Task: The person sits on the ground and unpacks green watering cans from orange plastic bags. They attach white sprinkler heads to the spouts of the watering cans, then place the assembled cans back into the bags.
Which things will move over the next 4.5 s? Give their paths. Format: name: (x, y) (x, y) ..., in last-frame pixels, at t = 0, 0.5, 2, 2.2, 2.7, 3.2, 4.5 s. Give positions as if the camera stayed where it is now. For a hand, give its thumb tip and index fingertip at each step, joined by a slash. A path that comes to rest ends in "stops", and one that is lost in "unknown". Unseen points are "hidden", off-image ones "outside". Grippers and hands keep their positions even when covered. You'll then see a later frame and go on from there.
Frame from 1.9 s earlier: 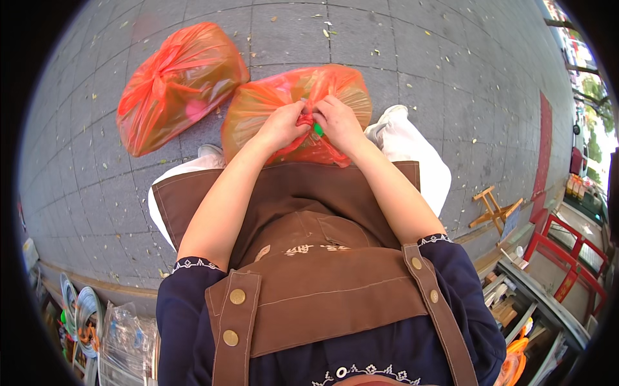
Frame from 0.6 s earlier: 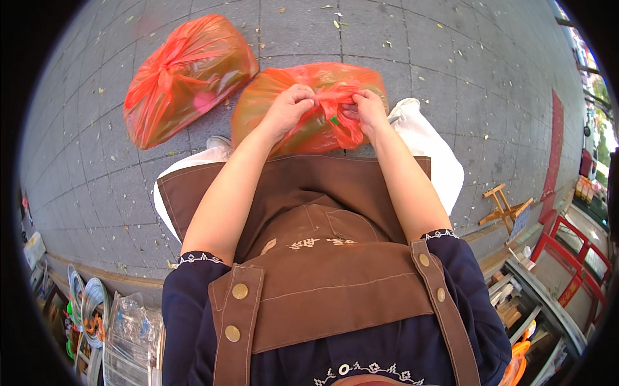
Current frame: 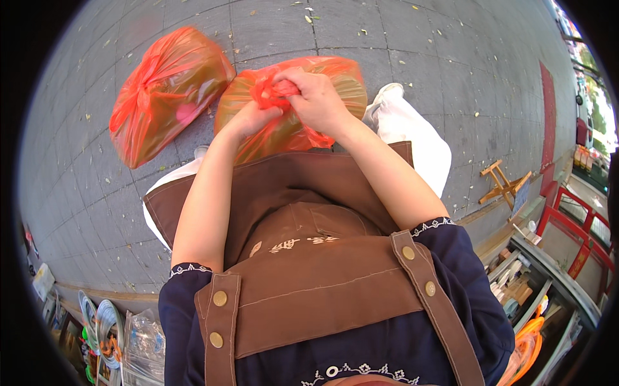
orange plastic bag: (290, 106) (276, 111) (275, 86) (264, 80) (263, 116) (304, 69) (304, 69)
green watering can: (301, 118) (301, 118) (265, 110) (264, 94) (276, 54) (142, 133) (163, 91)
left hand: (279, 109)/(281, 101) (276, 103)/(278, 93) (179, 128)/(172, 130) (177, 143)/(169, 121) (159, 83)/(164, 70) (108, 151)/(129, 122) (95, 131)/(96, 130)
right hand: (290, 90)/(277, 82) (304, 113)/(298, 92) (308, 106)/(310, 95) (310, 61)/(314, 59) (496, 48)/(468, 36) outside (265, 78)/(266, 70)

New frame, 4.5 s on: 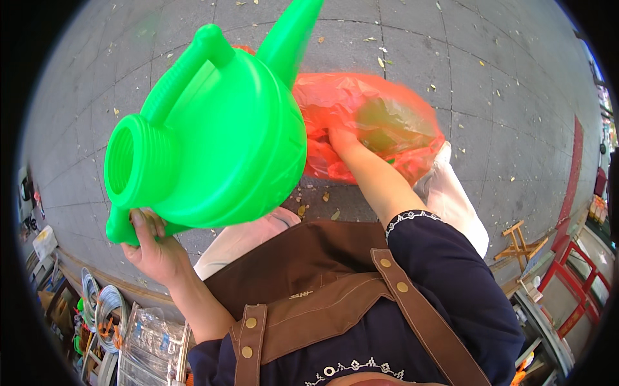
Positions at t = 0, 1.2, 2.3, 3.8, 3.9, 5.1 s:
green watering can: (218, 140) (272, 319) (324, 341) (327, 377) (327, 377) outside
white sprinkler head: hidden (551, 259) (555, 342) outside outside hidden
left hand: (135, 211)/(136, 209) (159, 374)/(142, 343) outside/(216, 379) outside/(440, 352) outside/(440, 354) outside
right hand: (327, 122)/(328, 112) (557, 268)/(558, 267) (536, 361)/(566, 322) outside outside outside

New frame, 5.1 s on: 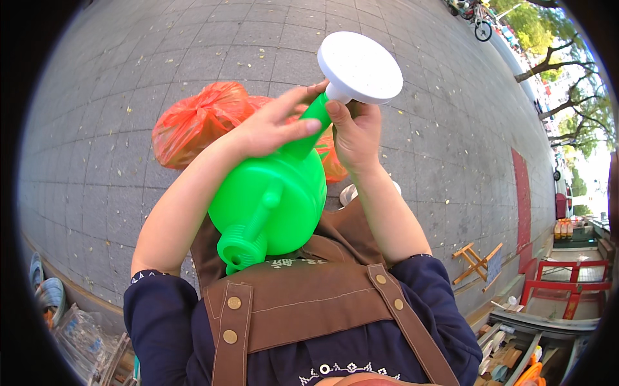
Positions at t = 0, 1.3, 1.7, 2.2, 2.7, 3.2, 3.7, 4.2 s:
green watering can: (269, 201) (287, 197) (286, 203) (293, 201) (315, 209) (344, 199) (303, 217) (310, 185)
white sprinkler head: (359, 69) (285, 59) (249, 87) (273, 99) (261, 147) (349, 168) (356, 129) (353, 105)
left hand: (316, 120)/(320, 90) (311, 101)/(305, 85) (314, 126)/(300, 108) (331, 138)/(310, 119) (337, 127)/(335, 99) (409, 164)/(418, 130) (355, 157)/(358, 134) (345, 138)/(343, 123)
right hand: (330, 102)/(330, 79) (273, 129)/(296, 89) (262, 144)/(282, 105) (267, 151)/(287, 100) (269, 142)/(278, 69) (299, 130)/(313, 82) (291, 146)/(293, 108) (305, 153)/(296, 131)

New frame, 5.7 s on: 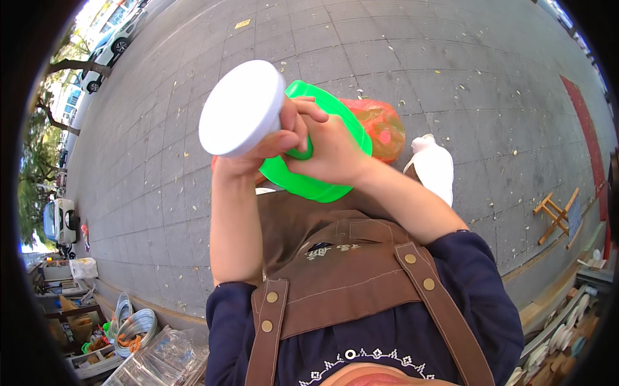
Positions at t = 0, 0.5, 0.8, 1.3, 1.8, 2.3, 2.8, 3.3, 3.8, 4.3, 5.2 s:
green watering can: (317, 154) (319, 191) (334, 130) (317, 154) (342, 176) (352, 176) (353, 178) (335, 170) (335, 172) (334, 175) (320, 172)
white sprinkler head: (242, 109) (243, 119) (247, 109) (356, 22) (377, 33) (349, 31) (348, 43) (363, 60) (371, 29) (358, 27) (350, 25)
left hand: (298, 135)/(288, 120) (297, 146)/(296, 130) (308, 133)/(297, 127) (247, 128)/(225, 103) (277, 156)/(282, 139) (279, 158)/(286, 144) (279, 167)/(287, 156) (304, 183)/(301, 172) (301, 154)/(293, 142) (289, 155)/(287, 145) (283, 150)/(281, 139)
right hand: (285, 156)/(283, 129) (295, 165)/(283, 131) (293, 152)/(284, 124) (346, 113)/(331, 83) (394, 73)/(338, 66) (378, 56)/(329, 47) (347, 84)/(326, 79) (354, 101)/(340, 78) (351, 68)/(343, 62) (344, 74)/(334, 73) (381, 57)/(332, 44)

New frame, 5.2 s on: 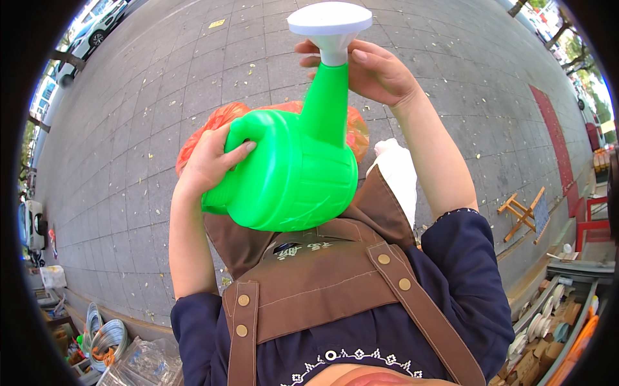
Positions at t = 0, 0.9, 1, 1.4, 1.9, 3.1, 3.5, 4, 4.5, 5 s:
green watering can: (288, 170) (280, 156) (273, 145) (273, 157) (291, 156) (278, 149) (270, 148) (257, 132) (271, 132) (285, 136)
white sprinkler head: (330, 25) (335, 40) (349, 52) (354, 60) (348, 67) (343, 119) (367, 76) (400, 96) (398, 86) (392, 70)
left hand: (252, 147)/(250, 137) (258, 142)/(247, 133) (262, 145)/(249, 135) (258, 149)/(243, 141) (280, 156)/(263, 152) (275, 164)/(256, 157) (279, 143)/(259, 135) (305, 123)/(300, 102) (206, 112)/(201, 110) (209, 115)/(214, 102)
right hand: (357, 56)/(309, 43) (313, 64)/(314, 61) (313, 69)/(318, 58) (315, 77)/(314, 70) (315, 102)/(312, 89) (311, 129)/(316, 104) (346, 101)/(379, 60) (391, 100)/(405, 77) (394, 85)/(403, 69) (381, 73)/(369, 76)

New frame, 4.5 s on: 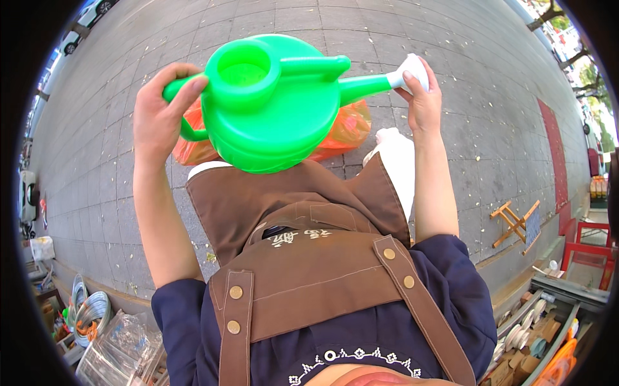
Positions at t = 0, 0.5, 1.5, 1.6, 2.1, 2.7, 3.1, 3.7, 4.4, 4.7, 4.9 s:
green watering can: (271, 104) (285, 110) (266, 120) (268, 118) (262, 107) (271, 108) (240, 108) (273, 121) (285, 102) (312, 111) (358, 104)
white sprinkler head: (411, 74) (406, 58) (384, 72) (382, 74) (392, 75) (386, 70) (371, 29) (406, 47) (296, 31) (234, 75) (236, 82)
left hand: (202, 76)/(198, 74) (205, 79)/(212, 67) (170, 99)/(180, 92) (184, 108)/(185, 93) (188, 148)/(173, 122) (195, 163)/(178, 138) (135, 135)/(147, 135) (144, 136)/(158, 141) (248, 68)/(252, 60) (361, 113)/(356, 78) (262, 98)/(262, 87)
right hand: (407, 72)/(418, 58) (394, 59)/(380, 60) (383, 64)/(377, 55) (381, 64)/(375, 58) (398, 76)/(383, 60) (392, 64)/(384, 60) (389, 76)/(381, 57) (375, 49)/(370, 50) (320, 114)/(318, 99) (360, 99)/(362, 90) (416, 84)/(421, 86)

